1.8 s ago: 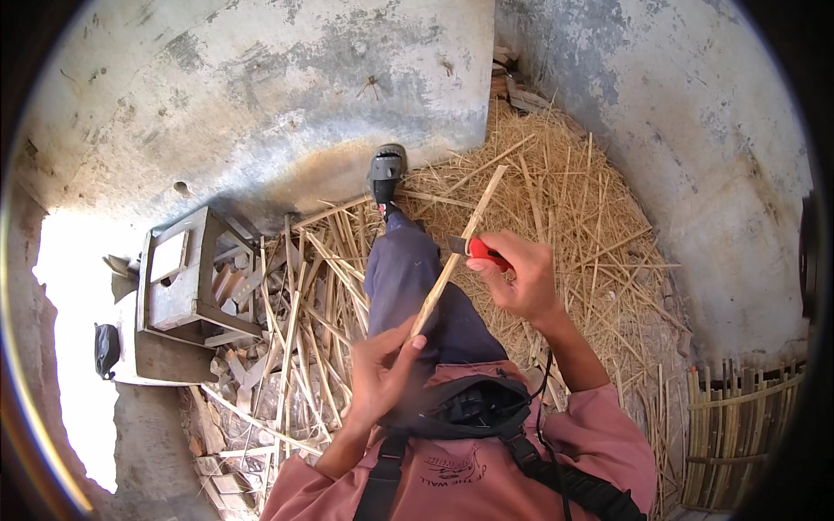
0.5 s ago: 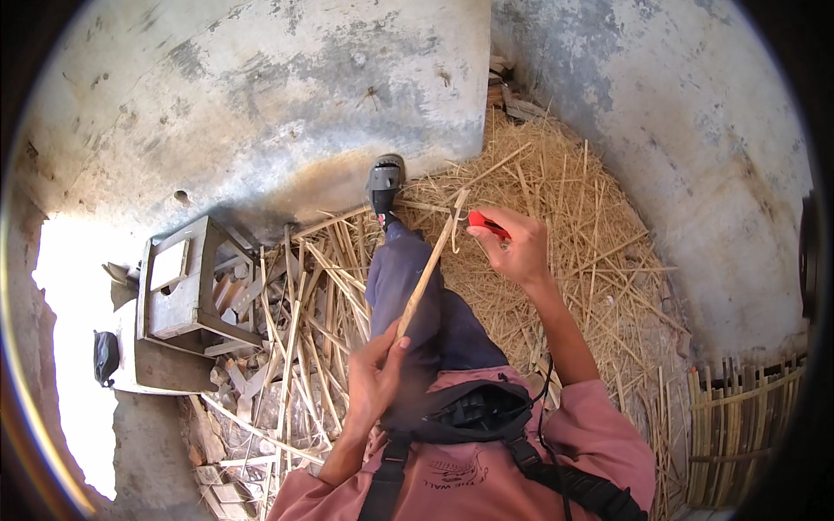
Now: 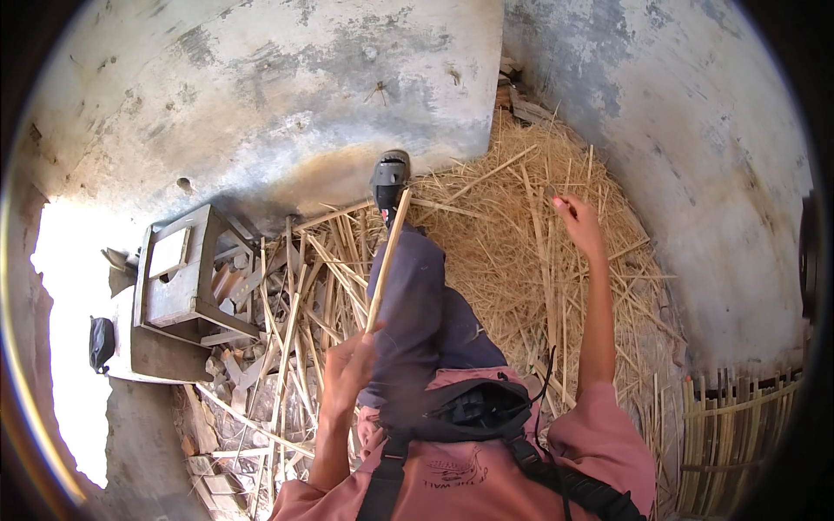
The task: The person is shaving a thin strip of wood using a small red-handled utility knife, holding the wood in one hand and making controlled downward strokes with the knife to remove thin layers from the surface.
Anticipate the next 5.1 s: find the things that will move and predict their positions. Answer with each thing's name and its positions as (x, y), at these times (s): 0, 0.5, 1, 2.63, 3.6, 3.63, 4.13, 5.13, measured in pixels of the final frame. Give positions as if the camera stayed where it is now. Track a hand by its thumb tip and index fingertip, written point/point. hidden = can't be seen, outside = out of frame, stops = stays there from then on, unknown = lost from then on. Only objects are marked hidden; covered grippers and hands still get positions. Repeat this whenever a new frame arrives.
thin bamboo strip: (378, 294) (415, 276) (433, 271) (434, 290) (436, 311) (430, 307) (434, 305) (444, 283)
red-handled utility knife: (558, 202) (487, 238) (450, 279) (460, 284) (566, 175) (561, 179) (486, 246) (460, 299)
left hand: (368, 336)/(381, 328) (401, 311)/(424, 313) (415, 313)/(435, 308) (420, 330)/(424, 313) (413, 353)/(425, 342) (410, 350)/(422, 340) (416, 349)/(427, 337) (435, 331)/(425, 306)
right hand: (556, 199)/(558, 200) (481, 247)/(483, 233) (445, 294)/(451, 271) (453, 300)/(462, 280) (557, 179)/(550, 177) (552, 186)/(544, 184) (479, 251)/(487, 236) (452, 314)/(461, 290)

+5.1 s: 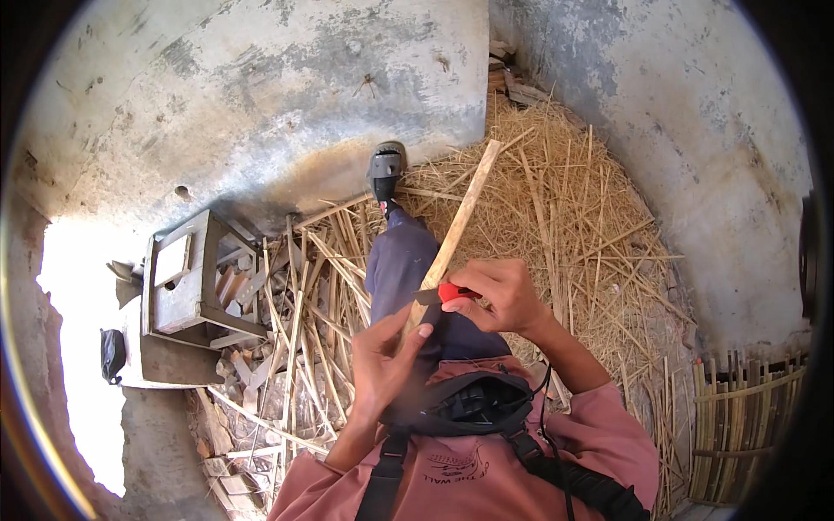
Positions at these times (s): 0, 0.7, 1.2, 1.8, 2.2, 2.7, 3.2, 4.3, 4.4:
thin bamboo strip: (434, 276) (429, 286) (421, 291) (425, 284) (427, 280) (406, 272) (406, 272) (414, 269) (416, 269)
red-handled utility knife: (450, 292) (501, 220) (537, 176) (511, 199) (511, 178) (524, 207) (527, 220) (545, 221) (531, 210)
left hand: (427, 326)/(416, 300) (421, 341)/(411, 314) (403, 338)/(412, 328) (403, 320)/(432, 332) (406, 316)/(434, 323) (390, 305)/(418, 316) (390, 305)/(418, 316) (396, 304)/(425, 314) (397, 305)/(427, 314)
right hand: (442, 307)/(450, 282) (483, 232)/(491, 219) (535, 181)/(527, 179) (483, 207)/(471, 177) (479, 180)/(471, 157) (519, 210)/(528, 196) (525, 229)/(524, 204) (541, 233)/(545, 226) (523, 227)/(525, 215)

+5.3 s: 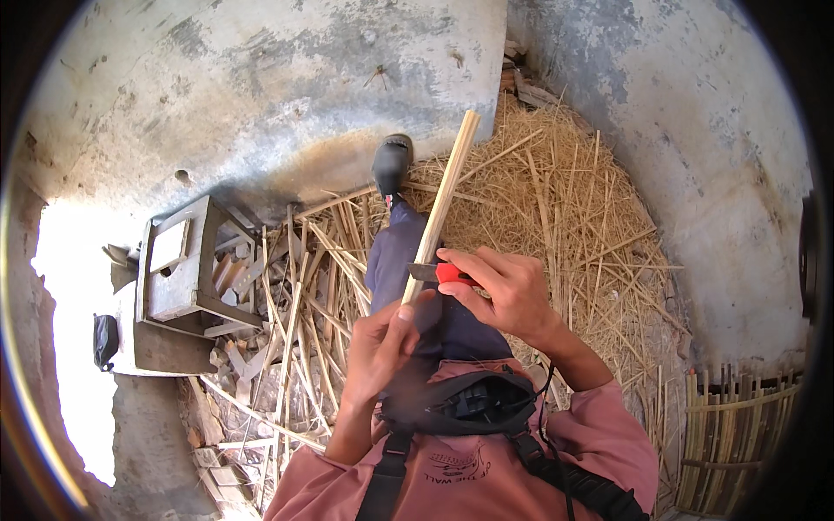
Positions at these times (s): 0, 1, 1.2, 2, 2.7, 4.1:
thin bamboo strip: (424, 258) (432, 260) (433, 261) (423, 281) (418, 260) (430, 267)
red-handled utility knife: (450, 272) (446, 282) (451, 280) (542, 159) (436, 283) (451, 275)
left hand: (406, 306)/(427, 294) (415, 311)/(426, 291) (417, 314)/(428, 294) (404, 328)/(415, 313) (404, 307)/(429, 310) (403, 311)/(419, 340)
right hand: (443, 290)/(447, 255) (441, 299)/(452, 273) (444, 296)/(454, 268) (526, 169)/(531, 165) (434, 295)/(437, 272) (447, 286)/(453, 264)

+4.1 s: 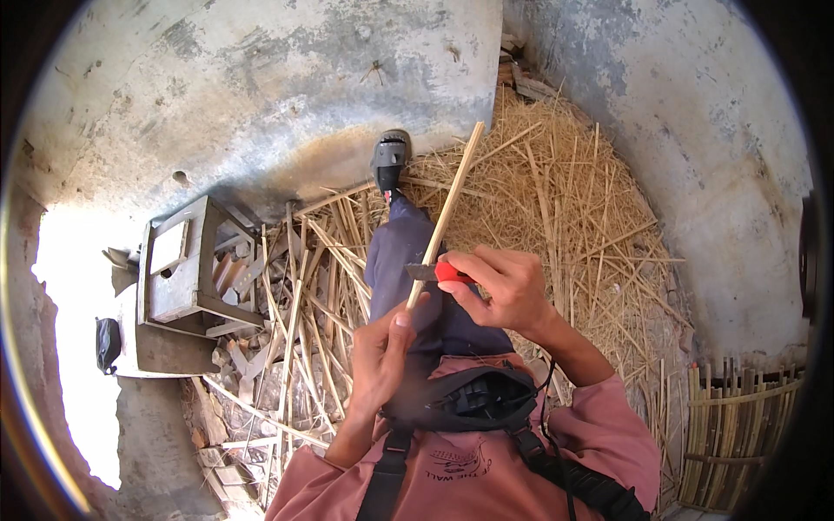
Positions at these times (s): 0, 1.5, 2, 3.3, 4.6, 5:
thin bamboo strip: (427, 263) (425, 282) (423, 266) (411, 275) (413, 282) (416, 262)
red-handled utility knife: (448, 271) (509, 189) (448, 274) (468, 241) (534, 164) (441, 274)
left hand: (401, 309)/(418, 337) (409, 324)/(413, 306) (409, 311)/(401, 293) (393, 310)/(411, 306) (385, 322)/(415, 333) (389, 309)/(418, 321)
right hand: (445, 282)/(451, 260) (497, 198)/(504, 185) (443, 286)/(452, 270) (468, 249)/(468, 230) (517, 182)/(520, 172) (445, 281)/(448, 262)

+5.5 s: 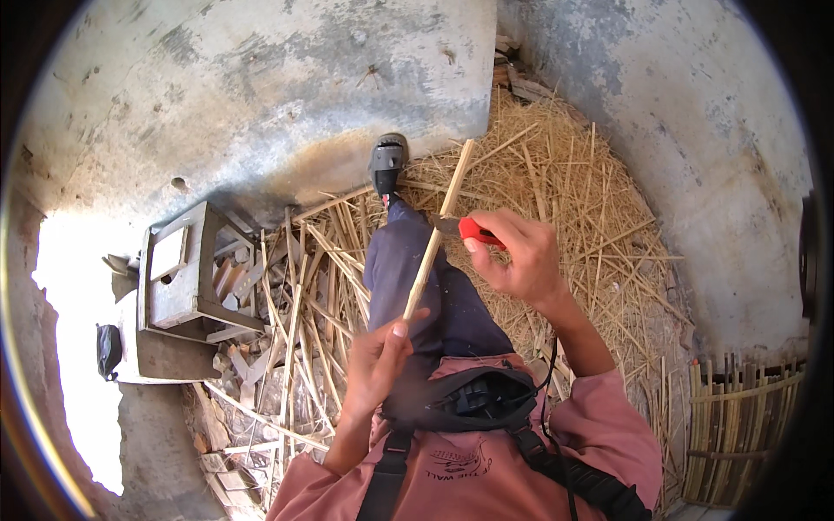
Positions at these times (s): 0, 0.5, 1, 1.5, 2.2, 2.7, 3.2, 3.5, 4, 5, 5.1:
thin bamboo strip: (422, 276) (423, 279) (421, 279) (411, 283) (417, 283) (421, 282) (400, 294) (391, 284) (435, 248) (414, 205) (412, 206)
red-handled utility knife: (472, 229) (459, 234) (468, 214) (477, 185) (480, 182) (483, 179) (580, 129) (535, 170) (490, 170) (439, 222) (434, 227)
left hand: (398, 322)/(421, 317) (400, 326)/(421, 322) (398, 321)/(420, 338) (390, 322)/(410, 317) (397, 325)/(412, 314) (403, 322)/(414, 312) (381, 338)/(400, 334) (374, 300)/(407, 312) (410, 274)/(440, 287) (425, 239)/(427, 239) (440, 246)/(424, 232)
right hand: (466, 240)/(472, 221) (455, 247)/(459, 226) (468, 223)/(470, 205) (473, 193)/(476, 175) (476, 193)/(480, 175) (474, 189)/(481, 178) (572, 130)/(566, 136) (527, 173)/(521, 172) (461, 177)/(451, 174) (433, 236)/(434, 211) (429, 242)/(429, 214)

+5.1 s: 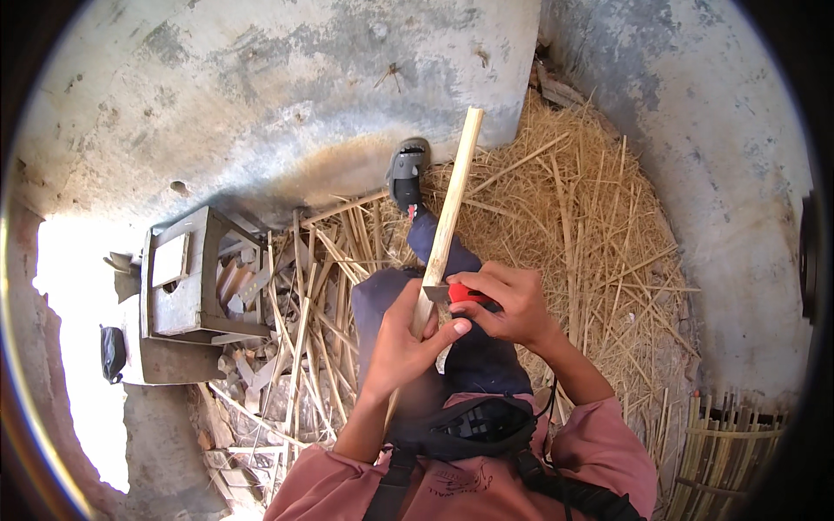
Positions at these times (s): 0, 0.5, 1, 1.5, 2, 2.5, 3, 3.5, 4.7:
thin bamboo strip: (437, 266) (436, 265) (432, 268) (428, 266) (428, 280) (424, 272) (428, 272) (428, 275) (420, 276)
red-handled utility knife: (460, 293) (454, 297) (453, 296) (450, 292) (516, 201) (464, 285) (450, 298) (445, 304) (442, 297)
left hand: (465, 318)/(448, 295) (458, 314)/(432, 269) (458, 312)/(435, 270) (454, 306)/(438, 274) (446, 314)/(428, 281) (445, 321)/(422, 278) (457, 316)/(434, 274) (451, 318)/(449, 292) (441, 314)/(433, 296)
right hand: (453, 309)/(456, 278) (450, 309)/(451, 284) (453, 308)/(452, 285) (452, 301)/(453, 279) (506, 216)/(511, 200) (454, 299)/(460, 269) (445, 312)/(448, 285) (443, 315)/(443, 291) (442, 312)/(437, 278)

